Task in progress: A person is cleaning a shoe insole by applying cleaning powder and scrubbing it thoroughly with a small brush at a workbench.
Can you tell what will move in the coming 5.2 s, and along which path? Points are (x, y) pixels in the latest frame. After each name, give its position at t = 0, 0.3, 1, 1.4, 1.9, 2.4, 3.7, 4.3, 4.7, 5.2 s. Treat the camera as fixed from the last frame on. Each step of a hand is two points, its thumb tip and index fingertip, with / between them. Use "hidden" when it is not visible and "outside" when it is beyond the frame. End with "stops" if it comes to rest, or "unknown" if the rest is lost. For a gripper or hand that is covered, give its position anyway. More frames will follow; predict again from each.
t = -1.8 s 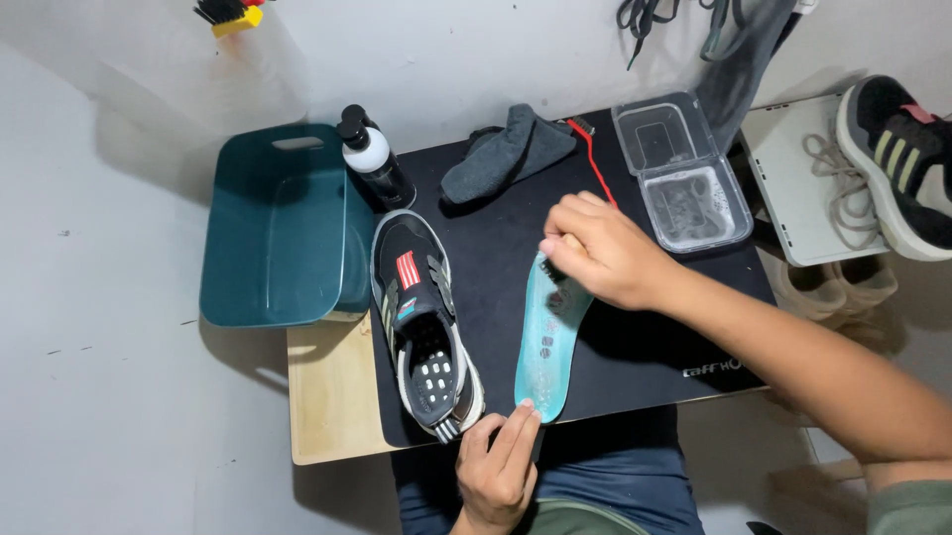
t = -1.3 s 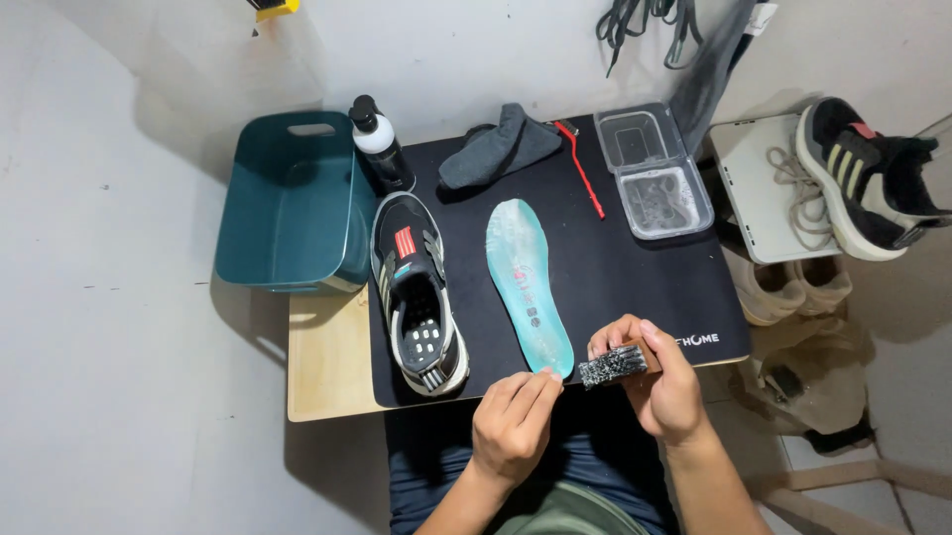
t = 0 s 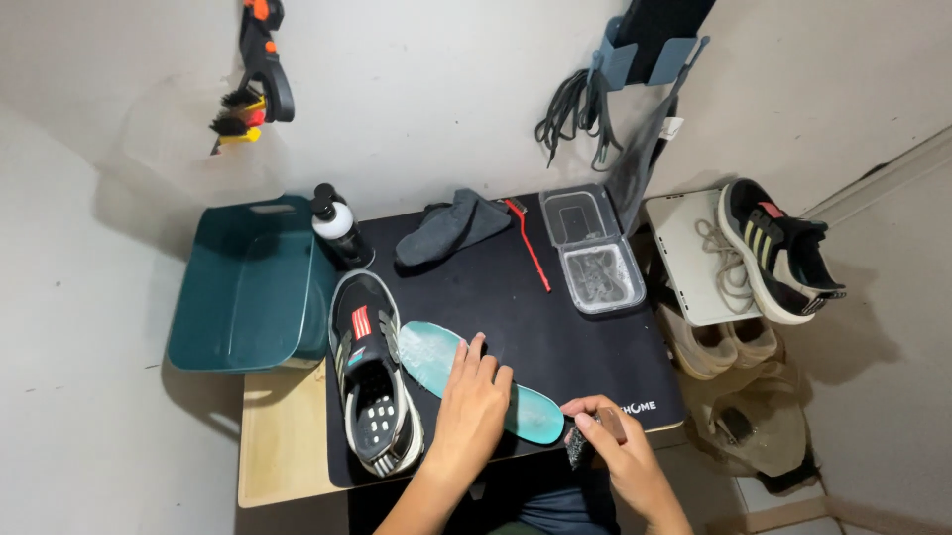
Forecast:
teal shoe insole: (479, 383) (524, 381) (496, 358) (491, 356) (490, 355) (491, 352) (491, 356) (493, 350) (492, 346) (490, 354)
wooden scrub brush with black bristles: (592, 435) (671, 405) (601, 201) (567, 193) (567, 195) (595, 239) (611, 250) (611, 256) (596, 252) (630, 270)
left hand: (487, 382)/(498, 387) (542, 353)/(531, 363) (518, 411)/(489, 369) (510, 409)/(485, 370) (506, 407)/(484, 370) (507, 405)/(485, 368) (507, 406)/(486, 368) (505, 399)/(487, 367) (504, 392)/(487, 369) (500, 403)/(490, 376)
right hand: (582, 413)/(561, 416) (718, 386)/(668, 381) (590, 212)/(607, 185) (561, 204)/(575, 187) (564, 206)/(572, 180) (587, 256)/(603, 230) (600, 272)/(623, 244) (602, 274)/(621, 245) (592, 267)/(605, 237) (636, 278)/(633, 253)

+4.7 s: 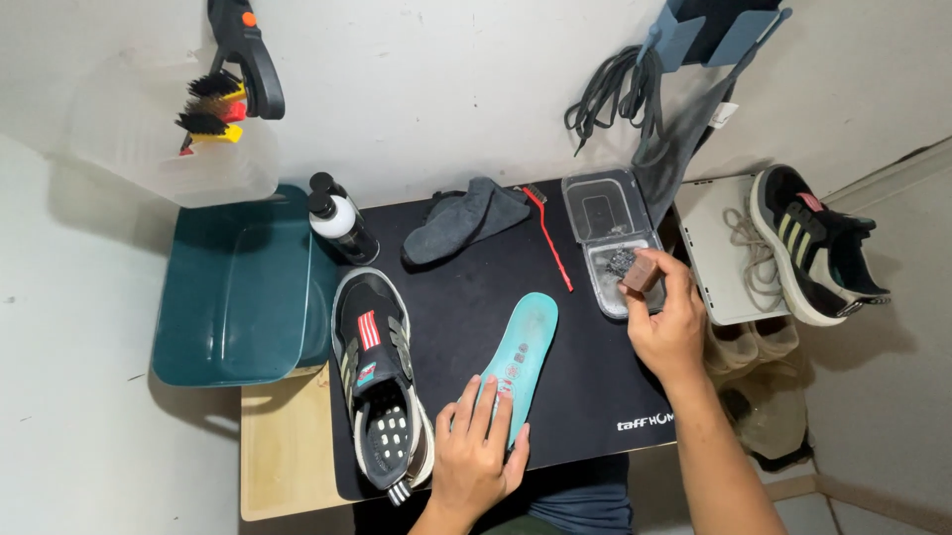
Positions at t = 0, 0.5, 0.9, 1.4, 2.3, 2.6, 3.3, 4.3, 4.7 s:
teal shoe insole: (513, 370) (510, 378) (497, 404) (493, 407) (507, 402) (500, 403) (513, 403) stops
wooden scrub brush with black bristles: (634, 269) (670, 290) (524, 402) (521, 399) (529, 351) (523, 368) (544, 338) (548, 341) (554, 342)
left hand: (526, 423)/(507, 397) (521, 432)/(510, 403) (512, 466)/(507, 433) stops
right hand: (627, 284)/(646, 254) (678, 300)/(675, 271) (502, 423)/(505, 393) (508, 417)/(510, 400) (507, 368)/(511, 351) (505, 388)/(506, 355) (522, 354)/(533, 343) (529, 349)/(545, 349) (537, 352)/(550, 350)

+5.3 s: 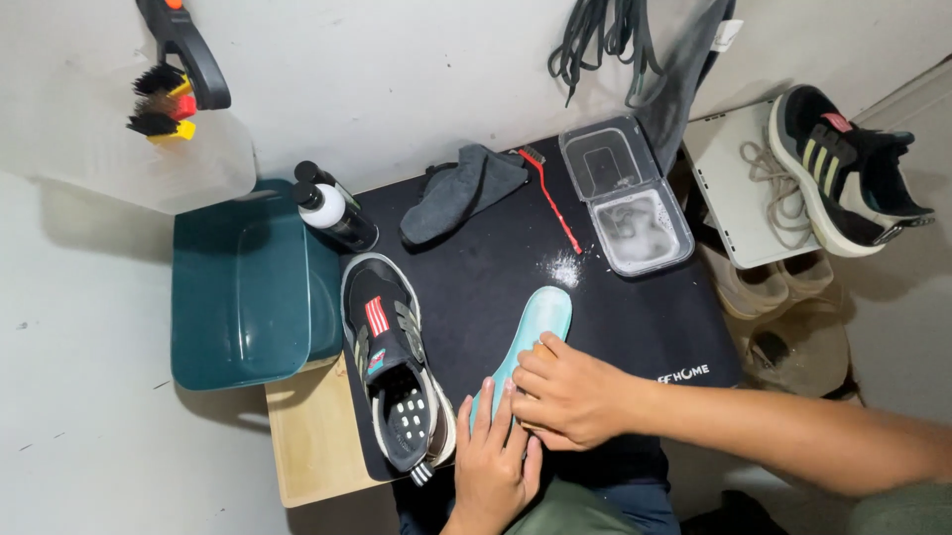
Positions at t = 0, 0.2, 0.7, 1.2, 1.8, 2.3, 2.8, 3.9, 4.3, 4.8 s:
wooden scrub brush with black bristles: (537, 386) (558, 284) (556, 273) (549, 276) (527, 383) (535, 367) (540, 329) (545, 267) (552, 287) (559, 284)
right hand: (525, 433)/(527, 398) (541, 301)/(547, 289) (534, 284)/(549, 279) (522, 287)/(539, 282) (507, 411)/(524, 392) (518, 393)/(535, 381) (526, 355)/(533, 343) (524, 282)/(538, 273) (534, 304)/(545, 296) (541, 303)/(551, 297)

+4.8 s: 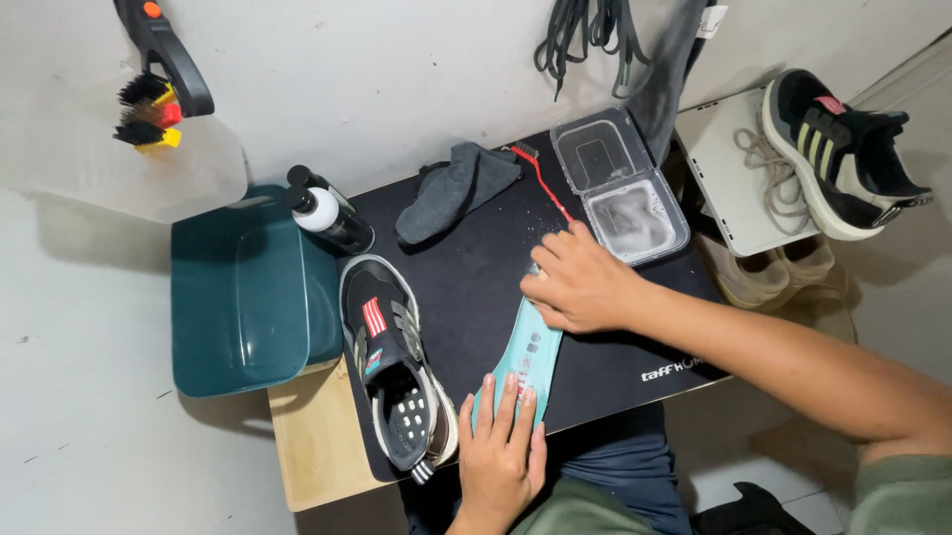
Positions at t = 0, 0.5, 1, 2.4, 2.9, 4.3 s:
wooden scrub brush with black bristles: (552, 275) (562, 261) (559, 261) (543, 256) (550, 252) (543, 331)
right hand: (536, 295)/(544, 289) (544, 276)/(557, 271) (542, 274)/(552, 267) (523, 275)/(536, 264) (528, 268)/(544, 257) (526, 359)/(537, 345)

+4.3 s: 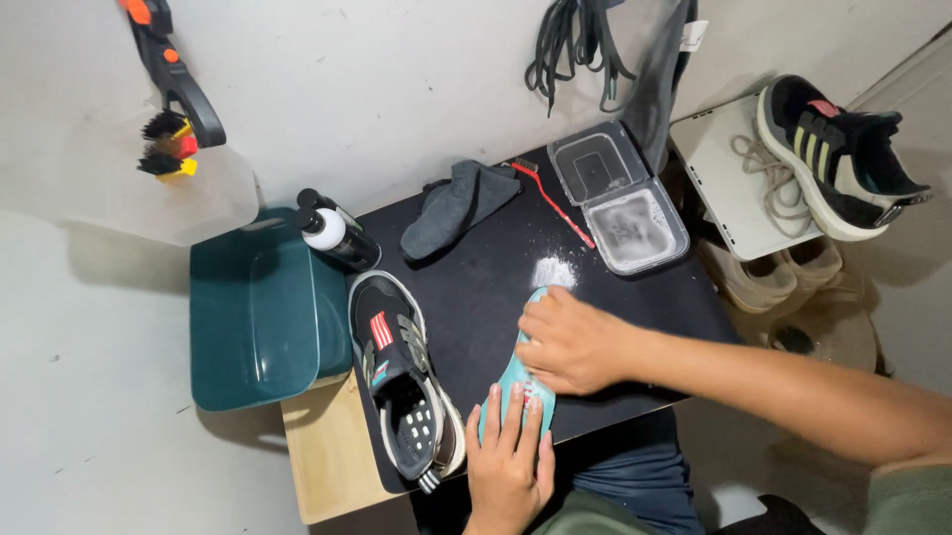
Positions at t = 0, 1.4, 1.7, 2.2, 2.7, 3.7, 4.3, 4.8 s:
wooden scrub brush with black bristles: (541, 340) (552, 360) (548, 328) (543, 325) (540, 342) (528, 324) (528, 379) (528, 364)
right hand: (526, 368)/(537, 354) (539, 399)/(549, 383) (530, 347)/(546, 339) (524, 342)/(536, 333) (520, 371)/(536, 355) (511, 350)/(521, 334) (516, 419)/(532, 403) (510, 401)/(525, 383)

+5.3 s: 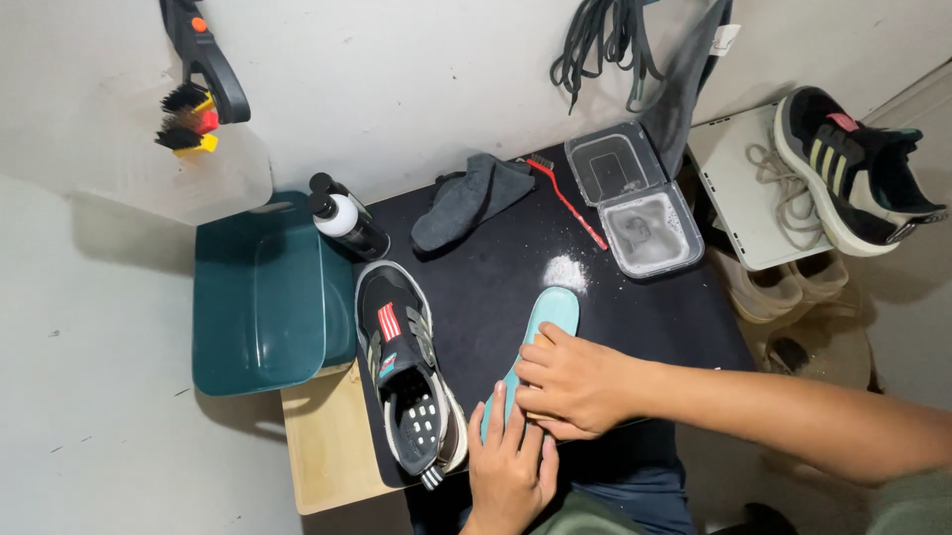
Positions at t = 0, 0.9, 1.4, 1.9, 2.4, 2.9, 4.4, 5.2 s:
teal shoe insole: (531, 370) (548, 368) (538, 376) (558, 398) (548, 419) (536, 383) (542, 392) (539, 396)
wooden scrub brush with black bristles: (541, 374) (638, 352) (660, 347) (654, 350) (642, 352) (636, 355) (684, 361) (686, 374)
left hand: (547, 438)/(543, 414) (556, 428)/(552, 404) (567, 439)/(531, 396) (579, 451)/(540, 405) (535, 438)/(537, 412) (536, 425)/(523, 394) (549, 466)/(531, 437) (547, 466)/(529, 436)
right hand: (527, 418)/(551, 397) (648, 364)/(632, 343) (677, 355)/(657, 339) (670, 357)/(650, 341) (658, 358)/(639, 342) (649, 362)/(632, 343) (687, 365)/(685, 332) (745, 358)/(679, 363)

